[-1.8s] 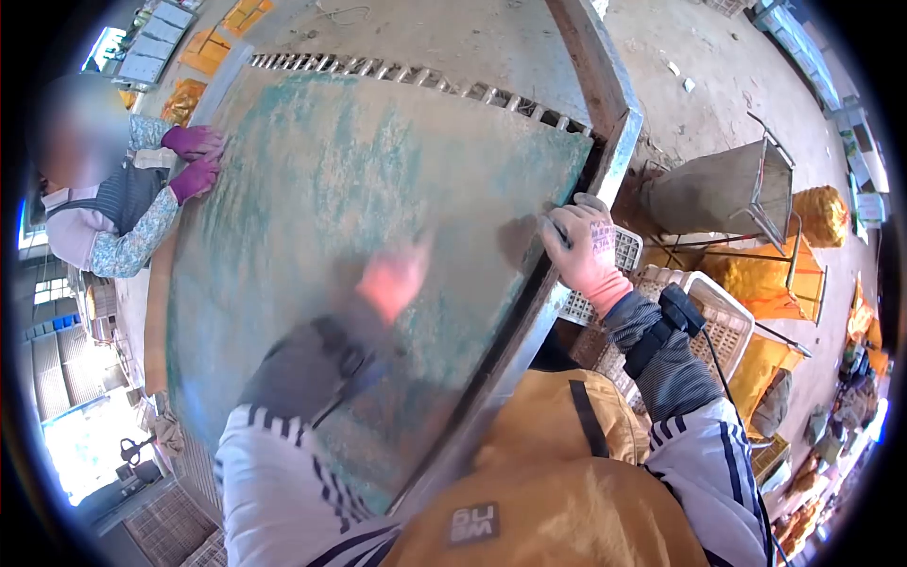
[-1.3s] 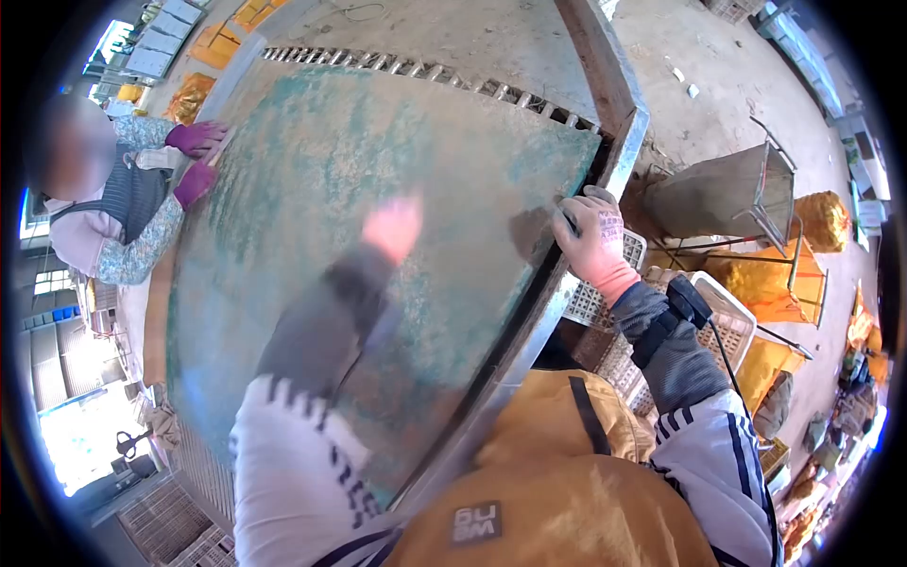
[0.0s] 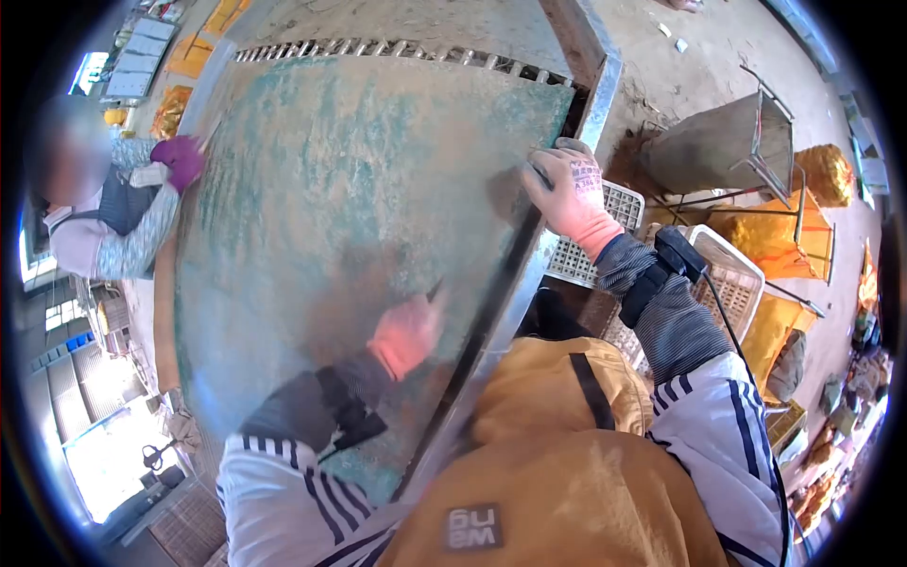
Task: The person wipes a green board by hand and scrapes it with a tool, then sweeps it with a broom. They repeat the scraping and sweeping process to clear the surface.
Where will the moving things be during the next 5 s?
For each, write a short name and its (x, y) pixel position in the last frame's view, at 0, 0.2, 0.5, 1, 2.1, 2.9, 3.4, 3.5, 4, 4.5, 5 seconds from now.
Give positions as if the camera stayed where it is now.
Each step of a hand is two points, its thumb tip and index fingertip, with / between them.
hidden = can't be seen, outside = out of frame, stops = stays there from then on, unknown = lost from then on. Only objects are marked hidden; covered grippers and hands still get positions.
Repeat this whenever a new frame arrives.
wooden-handled scraping knife: (437, 292) (444, 283) (455, 269) (440, 157) hidden (404, 186) (429, 252) (438, 267) (380, 247) (408, 321) (378, 350)
left hand: (433, 301)/(443, 268) (447, 241)/(460, 215) (449, 298)/(462, 263) (461, 202)/(440, 178) (327, 393)/(306, 401) (325, 393)/(304, 400) (328, 393)/(307, 402) (325, 392)/(305, 400) (327, 393)/(308, 401) (328, 393)/(308, 397) (334, 414)/(306, 407)
right hand: (527, 170)/(534, 169) (529, 173)/(533, 168) (529, 174)/(529, 161) (448, 188)/(439, 175) (468, 161)/(464, 154) (420, 190)/(410, 185) (440, 257)/(427, 249) (454, 267)/(438, 261) (401, 259)/(391, 254) (423, 323)/(413, 318) (387, 353)/(381, 346)

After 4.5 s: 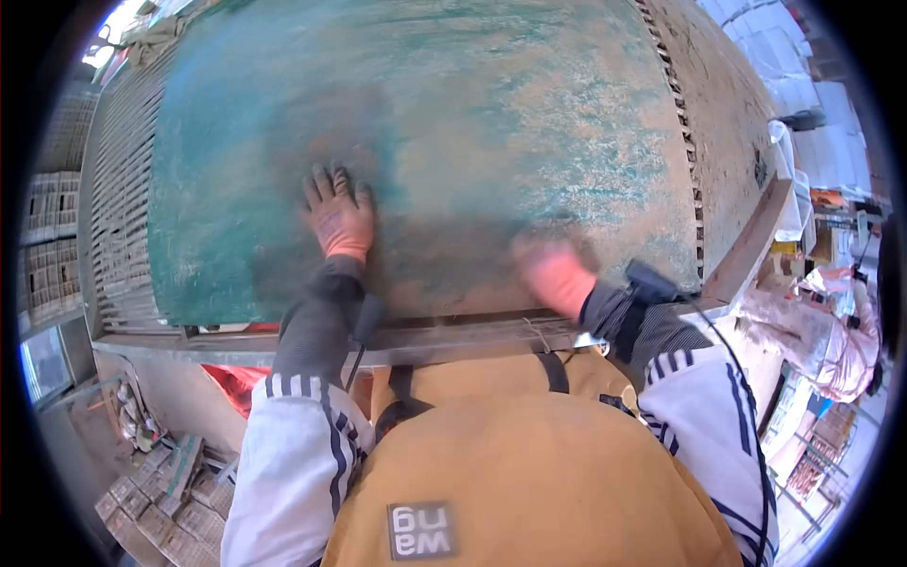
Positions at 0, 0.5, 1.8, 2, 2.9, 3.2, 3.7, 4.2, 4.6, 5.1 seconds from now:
wooden-handled scraping knife: (519, 248) (462, 227) (427, 283) (452, 225) (387, 296) (446, 309) (492, 289) (508, 301) (535, 262) (693, 302)
left hand: (361, 187)/(335, 163) (335, 206)/(323, 168) (326, 203)/(317, 168) (327, 201)/(318, 169) (328, 202)/(316, 170) (328, 202)/(318, 169) (329, 198)/(322, 166) (329, 201)/(323, 169) (334, 204)/(326, 170) (608, 205)/(606, 200)
right hand: (526, 264)/(526, 252) (468, 239)/(469, 228) (438, 282)/(439, 275) (458, 237)/(460, 231) (399, 294)/(400, 290) (459, 317)/(461, 306) (501, 290)/(505, 281) (511, 307)/(519, 299) (546, 270)/(547, 262) (705, 296)/(686, 301)

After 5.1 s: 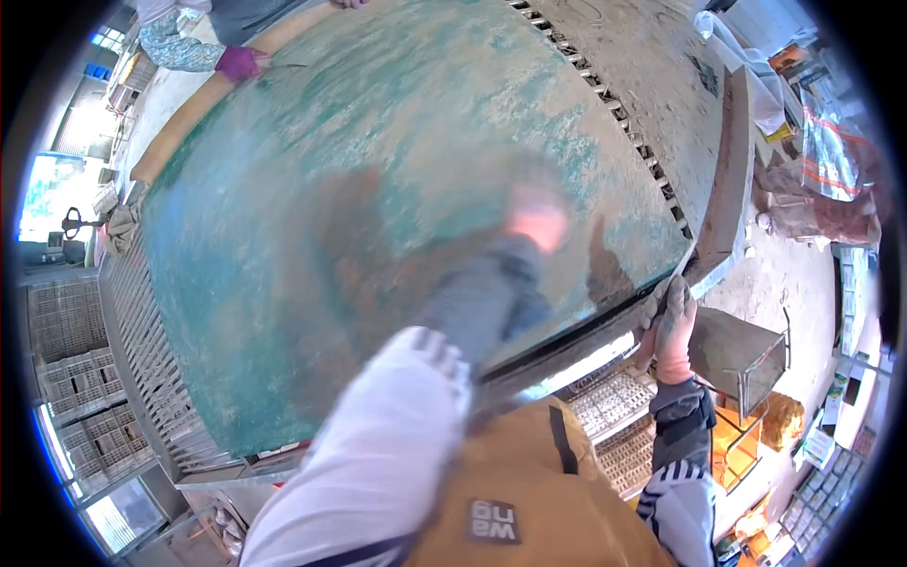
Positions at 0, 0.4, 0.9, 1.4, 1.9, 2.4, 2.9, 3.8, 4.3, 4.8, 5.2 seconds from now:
wooden-handled scraping knife: (669, 291) (672, 277) (638, 277) (634, 268) (587, 263) (545, 311) hidden hidden (534, 221) (679, 296) (664, 284)
large green board: (376, 184) (376, 184) (376, 184) (376, 184) (376, 184) (376, 184) (376, 184) (376, 184) (376, 184) (336, 190) (317, 269)
left hand: (553, 219)/(551, 212) (505, 236)/(505, 210) (327, 266)/(306, 243) (329, 264)/(309, 242) (328, 268)/(307, 246) (328, 267)/(305, 246) (328, 267)/(307, 244) (329, 266)/(307, 244) (329, 262)/(304, 241) (267, 394)/(261, 381) (339, 441)/(305, 403)
right hand: (681, 279)/(662, 292) (677, 277)/(661, 286) (639, 281)/(639, 273) (641, 270)/(643, 264) (584, 266)/(584, 259) (567, 293)/(564, 286) (624, 228)/(627, 223) (602, 226)/(600, 226) (548, 213)/(544, 209) (672, 271)/(667, 278) (650, 269)/(648, 266)

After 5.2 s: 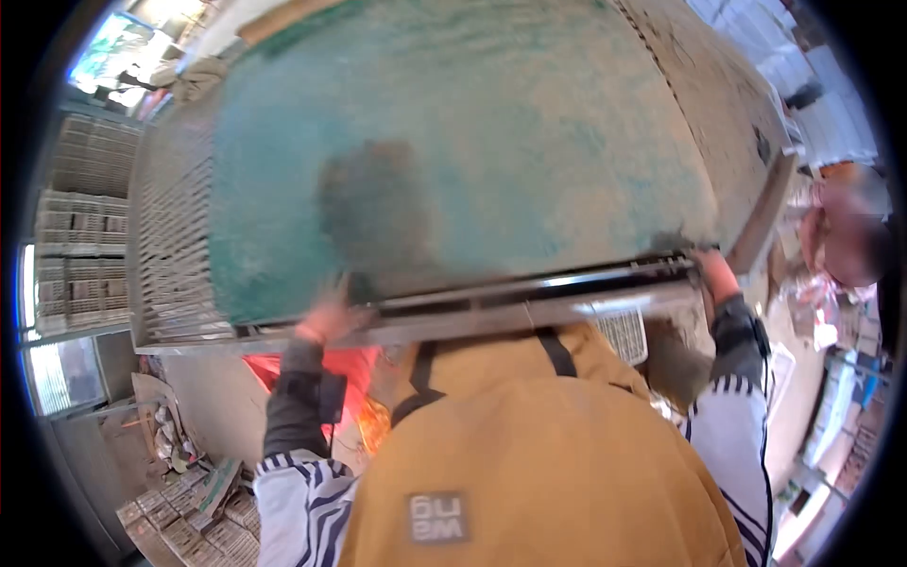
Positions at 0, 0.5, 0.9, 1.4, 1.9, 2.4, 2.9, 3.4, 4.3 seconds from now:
wooden-handled scraping knife: (697, 269) (689, 266) (714, 240) (721, 203) (706, 230) (680, 235) (681, 269) (722, 213) (695, 225)
large green board: (439, 142) (473, 153) (505, 136) (546, 111) (542, 125) (521, 142) (524, 159) (539, 143) (355, 166)
left hand: (371, 319)/(351, 270) (424, 286)/(435, 239) (438, 290)/(445, 241) (546, 271)/(562, 230) (539, 257)/(552, 232) (435, 291)/(436, 273) (444, 313)/(442, 306) (378, 267)/(375, 253) (249, 314)/(228, 313)
right hand: (690, 252)/(687, 254) (693, 221)/(687, 230) (709, 207)/(714, 209) (713, 175)/(714, 180) (701, 236)/(709, 218) (688, 242)/(686, 231) (692, 277)/(687, 263) (716, 223)/(724, 224) (688, 230)/(687, 229)

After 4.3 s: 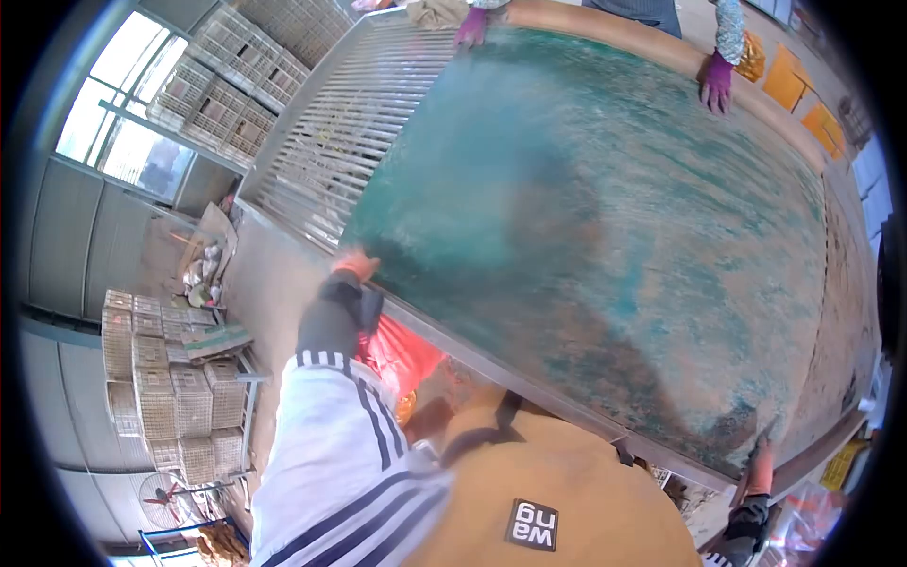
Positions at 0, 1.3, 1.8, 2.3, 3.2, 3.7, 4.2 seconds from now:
wooden-handled scraping knife: (765, 439) hidden hidden hidden (677, 362) (773, 406) (772, 390)
large green board: (574, 220) (647, 226) stops
left hand: (378, 261)/(357, 243) (422, 256)/(416, 232) (436, 300)/(430, 272) unknown
right hand: (758, 440)/(758, 438) (600, 284)/(602, 284) (607, 302)/(612, 291) unknown

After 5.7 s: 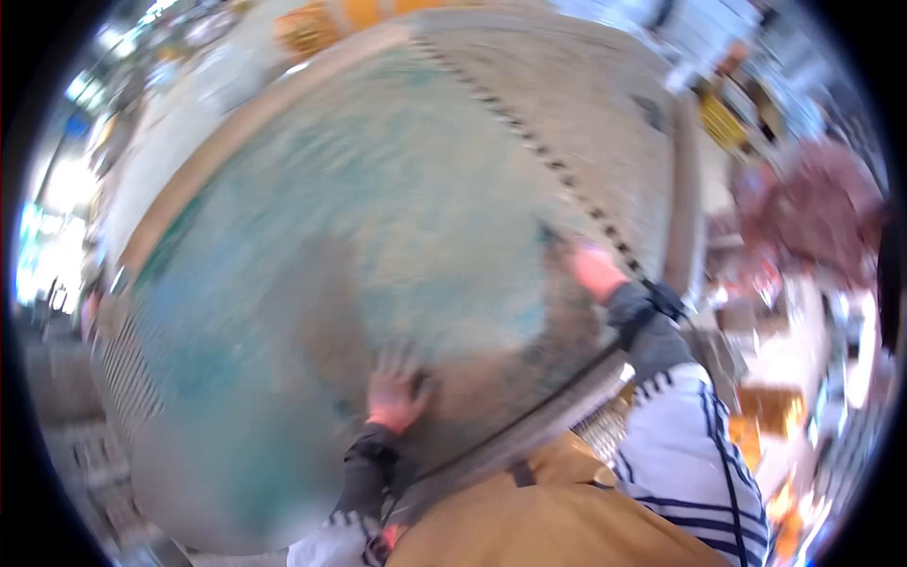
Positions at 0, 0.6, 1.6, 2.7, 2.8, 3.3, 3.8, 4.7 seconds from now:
wooden-handled scraping knife: (558, 241) (556, 229) (573, 195) hidden hidden hidden hidden hidden
right hand: (574, 261)/(568, 252) (560, 238)/(555, 222) (578, 217)/(581, 209) (648, 216)/(646, 220) (635, 212)/(635, 217) (653, 189)/(651, 196) (639, 173)/(639, 178) (622, 187)/(622, 181)

